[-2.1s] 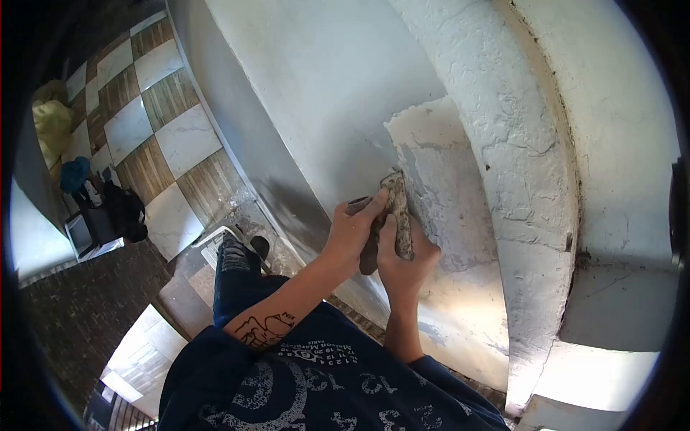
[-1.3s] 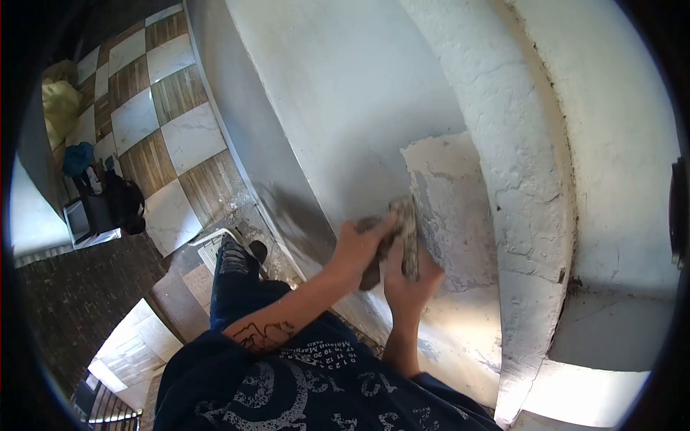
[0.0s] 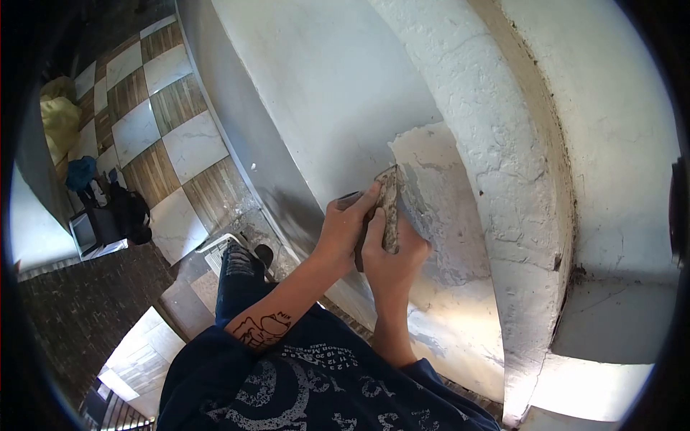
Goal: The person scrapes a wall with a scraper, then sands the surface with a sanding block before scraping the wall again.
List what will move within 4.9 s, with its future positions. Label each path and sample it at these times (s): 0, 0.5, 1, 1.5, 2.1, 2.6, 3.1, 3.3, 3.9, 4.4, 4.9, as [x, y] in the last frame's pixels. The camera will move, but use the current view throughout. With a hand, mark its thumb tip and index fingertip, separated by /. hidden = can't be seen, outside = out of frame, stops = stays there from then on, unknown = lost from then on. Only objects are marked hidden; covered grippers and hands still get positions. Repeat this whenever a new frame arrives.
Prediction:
metal paint scraper: [388, 205] [392, 201] [391, 203] [385, 197] [383, 184] [393, 245] [412, 274] [424, 289] [425, 292] stops
folded sandpaper: [359, 227] [363, 229] [361, 230] [357, 229] [345, 207] [360, 266] [376, 287] [386, 300] [389, 305] stops
left hand: [376, 188]/[385, 198] [376, 180]/[385, 191] [375, 182]/[379, 192] [370, 180]/[381, 193] [365, 181]/[378, 186] [378, 229]/[381, 238] [406, 266]/[404, 270] [415, 269]/[413, 275] [417, 271]/[414, 282] stops
right hand: [385, 210]/[387, 204] [387, 205]/[388, 205] [384, 203]/[387, 202] [380, 205]/[384, 205] [385, 199]/[385, 197] [394, 254]/[403, 245] [419, 275]/[420, 273] [424, 288]/[426, 283] [429, 292]/[428, 295] [430, 292]/[433, 288] [431, 300]/[435, 294]

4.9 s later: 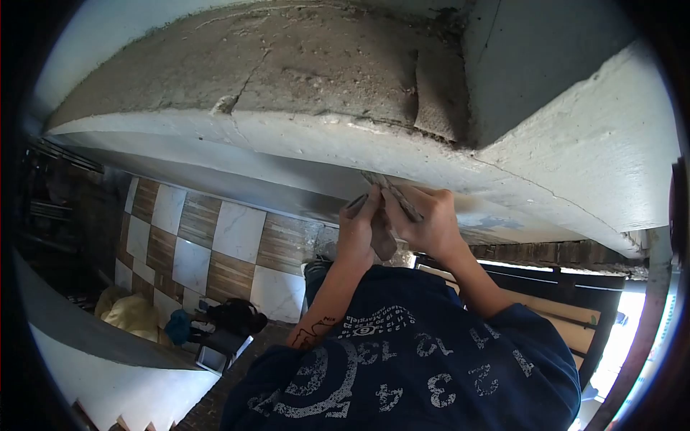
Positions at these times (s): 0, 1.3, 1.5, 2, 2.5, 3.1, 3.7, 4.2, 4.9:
metal paint scraper: [395, 195] [338, 175] [326, 170] [291, 156] [310, 165] [303, 162] [302, 160] [305, 165] [353, 168]
folded sandpaper: [377, 230] [331, 212] [322, 211] [294, 197] [313, 207] [307, 206] [303, 204] [313, 207] [350, 212]
left hand: [372, 185]/[383, 192] [322, 170]/[331, 171] [311, 167]/[323, 169] [289, 161]/[303, 161] [292, 163]/[304, 164] [287, 165]/[303, 168] [290, 161]/[305, 167] [286, 162]/[301, 164] [335, 168]/[351, 176]
right hand: [391, 196]/[391, 188] [322, 178]/[324, 170] [322, 176]/[325, 171] [292, 165]/[299, 167] [291, 164]/[297, 163] [294, 164]/[295, 159] [300, 170]/[301, 169] [294, 168]/[297, 166] [347, 171]/[351, 170]

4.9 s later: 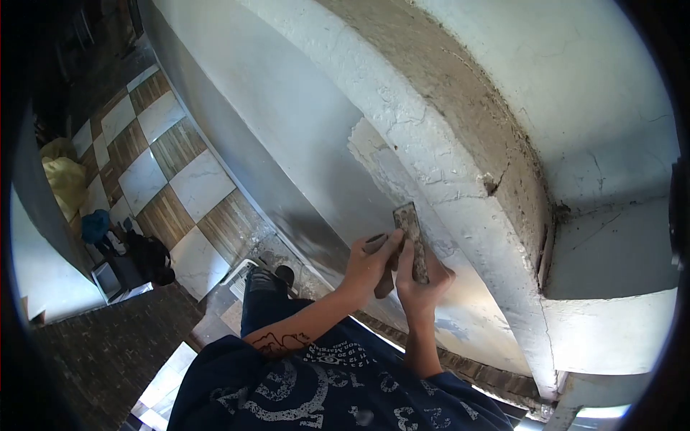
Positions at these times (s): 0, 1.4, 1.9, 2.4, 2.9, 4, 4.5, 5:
metal paint scraper: [412, 237] [382, 198] [392, 222] [419, 243] [440, 259] [408, 218] [445, 280] [439, 272]
folded sandpaper: [383, 267] [359, 235] [360, 253] [384, 268] [397, 277] [375, 245] [409, 288] [407, 285]
left hand: [397, 227]/[401, 240] [374, 198]/[384, 205] [379, 216]/[385, 223] [407, 241]/[412, 246] [424, 249]/[428, 256] [392, 213]/[400, 225] [434, 269]/[436, 282] [428, 264]/[433, 278]
right hand: [409, 237]/[410, 237] [382, 207]/[383, 203] [387, 222]/[387, 219] [417, 244]/[418, 242] [434, 260]/[434, 263] [403, 228]/[409, 230] [445, 282]/[443, 291] [439, 277]/[440, 285]

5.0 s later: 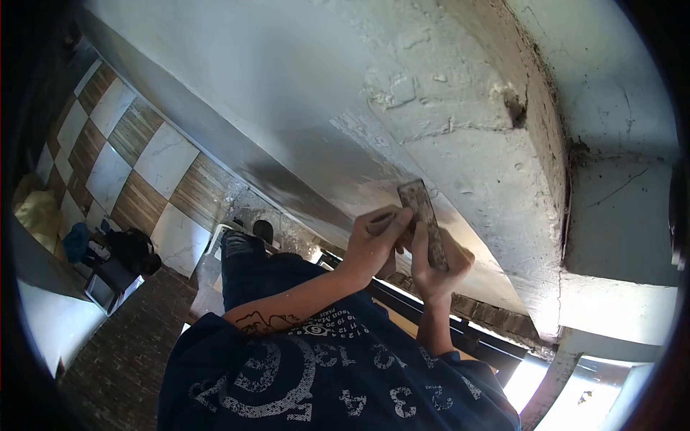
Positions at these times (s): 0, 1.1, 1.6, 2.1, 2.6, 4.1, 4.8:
metal paint scraper: [422, 219] [416, 217] [426, 221] [431, 230] [424, 224] [411, 193] [419, 185]
folded sandpaper: [384, 237] [376, 228] [386, 238] [388, 243] [381, 234] [369, 211] [375, 207]
left hand: [408, 210]/[415, 226] [403, 211]/[410, 224] [413, 212]/[418, 227] [418, 218]/[416, 237] [409, 210]/[412, 219] [390, 193]/[382, 192] [397, 186]/[386, 190]
right hand: [423, 225]/[424, 234] [419, 229]/[419, 236] [428, 228]/[428, 238] [428, 234]/[430, 244] [420, 230]/[419, 238] [398, 205]/[393, 190] [402, 202]/[399, 188]

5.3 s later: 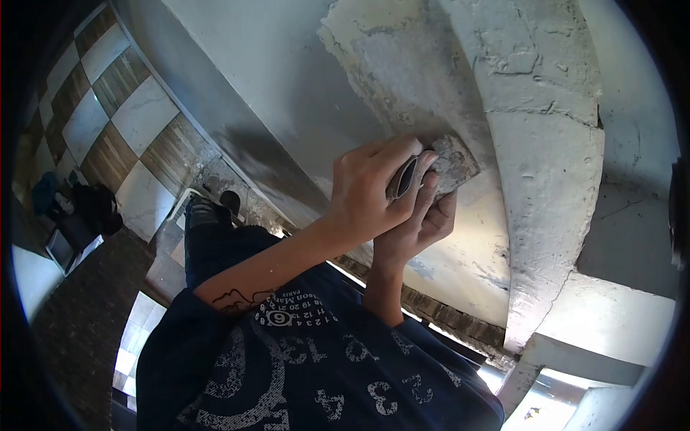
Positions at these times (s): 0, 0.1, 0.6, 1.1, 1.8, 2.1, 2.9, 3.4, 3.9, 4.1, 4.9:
metal paint scraper: [450, 168] [437, 174] [436, 164] [363, 200] [431, 222] [431, 223] [426, 220] [421, 216] [408, 211] [413, 221] [408, 232]
folded sandpaper: [402, 180] [392, 187] [391, 178] [333, 211] [383, 214] [385, 259] [387, 255] [382, 249] [373, 244] [379, 255] [370, 247]
left hand: [420, 163]/[407, 169] [418, 163]/[405, 169] [413, 158]/[400, 164] [347, 186]/[354, 193] [412, 215]/[406, 198] [389, 248]/[421, 219] [389, 249]/[423, 203] [387, 238]/[419, 197] [379, 240]/[408, 199] [384, 245]/[414, 207] [378, 239]/[402, 200]
right hand: [429, 178]/[423, 165] [428, 179]/[418, 170] [419, 175]/[410, 167] [361, 212]/[374, 197] [435, 223]/[444, 209] [432, 223]/[441, 209] [428, 218]/[435, 209] [425, 212]/[430, 205] [412, 209]/[416, 206] [419, 218]/[422, 216] [405, 216]/[419, 215]

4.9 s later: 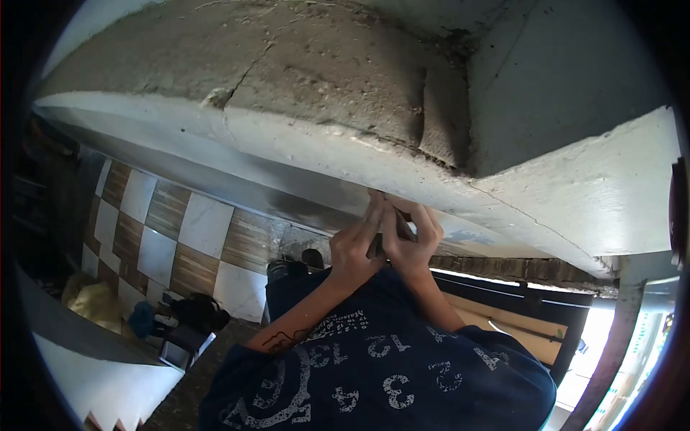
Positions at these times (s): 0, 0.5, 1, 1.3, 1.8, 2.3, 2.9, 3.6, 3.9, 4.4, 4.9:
metal paint scraper: [399, 219] [387, 218] [381, 211] [399, 225] [397, 222] [390, 221] [391, 222] [395, 224] [399, 225] [369, 212] [364, 215]
folded sandpaper: [374, 247] [367, 248] [359, 240] [373, 248] [368, 244] [358, 240] [362, 243] [363, 251] [364, 250] [337, 241] [331, 240]
left hand: [385, 236]/[375, 196] [384, 233]/[370, 209] [383, 229]/[371, 198] [392, 234]/[384, 197] [375, 225]/[373, 191] [368, 228]/[368, 194] [374, 237]/[372, 198] [367, 246]/[369, 196] [368, 250]/[368, 197] [348, 241]/[340, 188] [348, 237]/[339, 186]
right hand: [384, 207]/[394, 200] [378, 208]/[382, 199] [376, 202]/[384, 197] [393, 212]/[398, 206] [386, 203]/[394, 200] [386, 207]/[389, 204] [381, 210]/[387, 205] [378, 206]/[387, 204] [384, 206]/[393, 204] [358, 199]/[362, 196] [354, 196]/[358, 197]

